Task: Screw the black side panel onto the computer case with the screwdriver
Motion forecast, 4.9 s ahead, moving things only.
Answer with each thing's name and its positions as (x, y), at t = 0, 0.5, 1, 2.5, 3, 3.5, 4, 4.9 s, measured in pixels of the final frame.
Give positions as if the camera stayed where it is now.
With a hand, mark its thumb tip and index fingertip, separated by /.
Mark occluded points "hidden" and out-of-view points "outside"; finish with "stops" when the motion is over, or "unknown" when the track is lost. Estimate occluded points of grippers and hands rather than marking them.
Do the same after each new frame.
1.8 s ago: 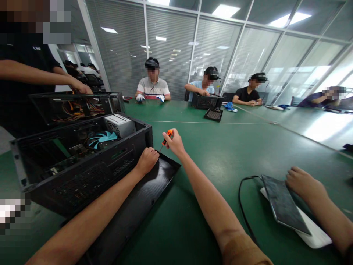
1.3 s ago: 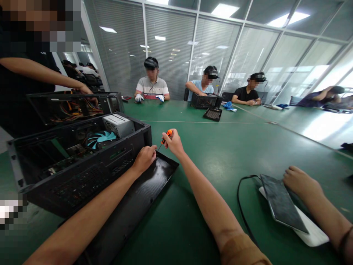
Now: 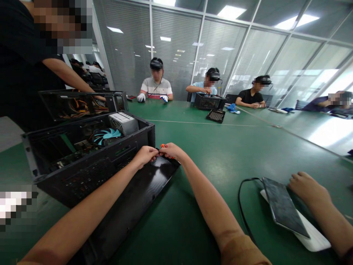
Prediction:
orange-handled screwdriver: (165, 149) (172, 142) (173, 137) (163, 150) (178, 132) (170, 135) (167, 133) (165, 133)
right hand: (160, 152)/(162, 155) (165, 138)/(167, 145) (171, 133)/(171, 136) (161, 154)/(161, 153) (171, 129)/(175, 135) (167, 129)/(168, 134) (167, 127)/(165, 133) (164, 129)/(164, 132)

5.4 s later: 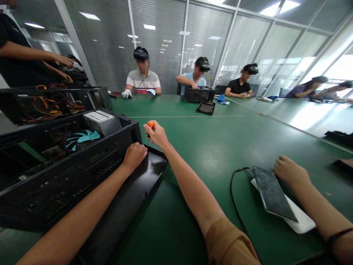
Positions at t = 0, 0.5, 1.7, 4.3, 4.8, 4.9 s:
orange-handled screwdriver: (150, 129) (149, 129) (151, 120) (204, 204) (188, 147) (186, 141)
black computer case with turquoise fan: (67, 163) (67, 163) (67, 163) (82, 145) (126, 111) (131, 108)
glossy black case panel: (127, 199) (126, 200) (65, 248) (136, 188) (152, 120) (155, 115)
left hand: (146, 151)/(145, 153) (146, 151)/(145, 153) (142, 152)/(142, 155) (148, 142)/(157, 139) (150, 110)/(153, 109) (150, 107)/(153, 106)
right hand: (146, 125)/(147, 128) (143, 126)/(148, 127) (141, 120)/(146, 121) (197, 204)/(192, 198) (183, 148)/(183, 146) (182, 142)/(182, 140)

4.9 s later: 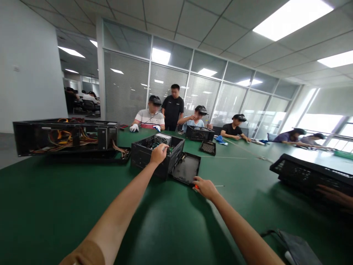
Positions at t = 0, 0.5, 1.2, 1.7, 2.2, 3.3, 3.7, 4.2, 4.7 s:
orange-handled screwdriver: (199, 188) (189, 173) (180, 169) (177, 175) (162, 255) outside stops
black computer case with turquoise fan: (158, 155) (160, 147) (149, 135) stops
glossy black case panel: (187, 168) (182, 156) (177, 155) (163, 150) stops
left hand: (166, 149)/(169, 148) (161, 140)/(164, 139) (162, 152)/(166, 152) (149, 172)/(154, 174) (122, 253)/(131, 251) outside outside outside outside
right hand: (194, 188)/(193, 185) (186, 172)/(187, 171) (177, 169)/(178, 168) (174, 176)/(176, 174) (155, 258)/(160, 251) outside stops

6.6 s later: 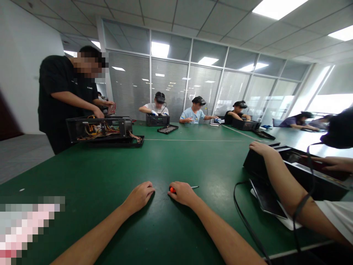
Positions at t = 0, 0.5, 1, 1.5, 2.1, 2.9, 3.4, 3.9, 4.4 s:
orange-handled screwdriver: (174, 190) (173, 190) (173, 186) (184, 179) (174, 181) (176, 180) (176, 181) (175, 182) (173, 193)
left hand: (153, 192)/(156, 194) (152, 191)/(157, 190) (153, 190)/(154, 186) (152, 191)/(154, 189) (153, 194)/(155, 188) (138, 179)/(145, 171) (154, 190)/(154, 186) (154, 194)/(155, 195) (153, 188)/(154, 190)
right hand: (169, 193)/(171, 190) (169, 194)/(170, 189) (170, 188)/(168, 184) (181, 178)/(181, 176) (174, 180)/(173, 179) (176, 179)/(175, 178) (176, 179)/(175, 178) (174, 182)/(173, 180) (169, 197)/(168, 193)

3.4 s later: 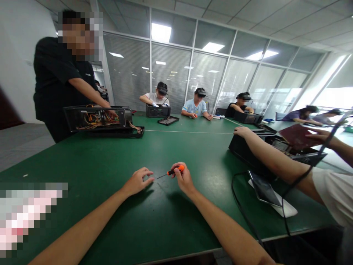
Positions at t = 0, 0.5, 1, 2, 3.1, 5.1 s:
orange-handled screwdriver: (176, 170) (174, 171) (172, 181) hidden (236, 181) (174, 185)
black computer case with perforated front: (270, 153) (270, 153) (270, 153) (197, 160) (173, 171) (99, 159)
left hand: (153, 179)/(154, 175) (154, 182)/(154, 183) (152, 177)/(154, 179) (218, 176)/(217, 176) (135, 155)/(136, 156) (79, 153)/(84, 157)
right hand: (176, 169)/(174, 168) (174, 172)/(173, 169) (168, 185)/(167, 182) unknown

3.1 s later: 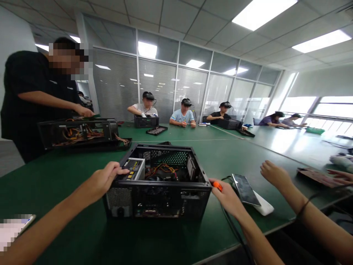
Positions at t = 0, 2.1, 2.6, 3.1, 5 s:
orange-handled screwdriver: (218, 186) (162, 198) (158, 220) (165, 207) hidden
black computer case with perforated front: (160, 183) (80, 178) (84, 176) (89, 173) (89, 173)
black slotted case panel: hidden (169, 181) (168, 196) (169, 195) (170, 207)
left hand: (119, 170)/(120, 172) (55, 175)/(60, 178) unknown
right hand: (214, 188)/(204, 180) (163, 199)/(163, 199) (156, 223)/(158, 217) (160, 210)/(161, 203) unknown

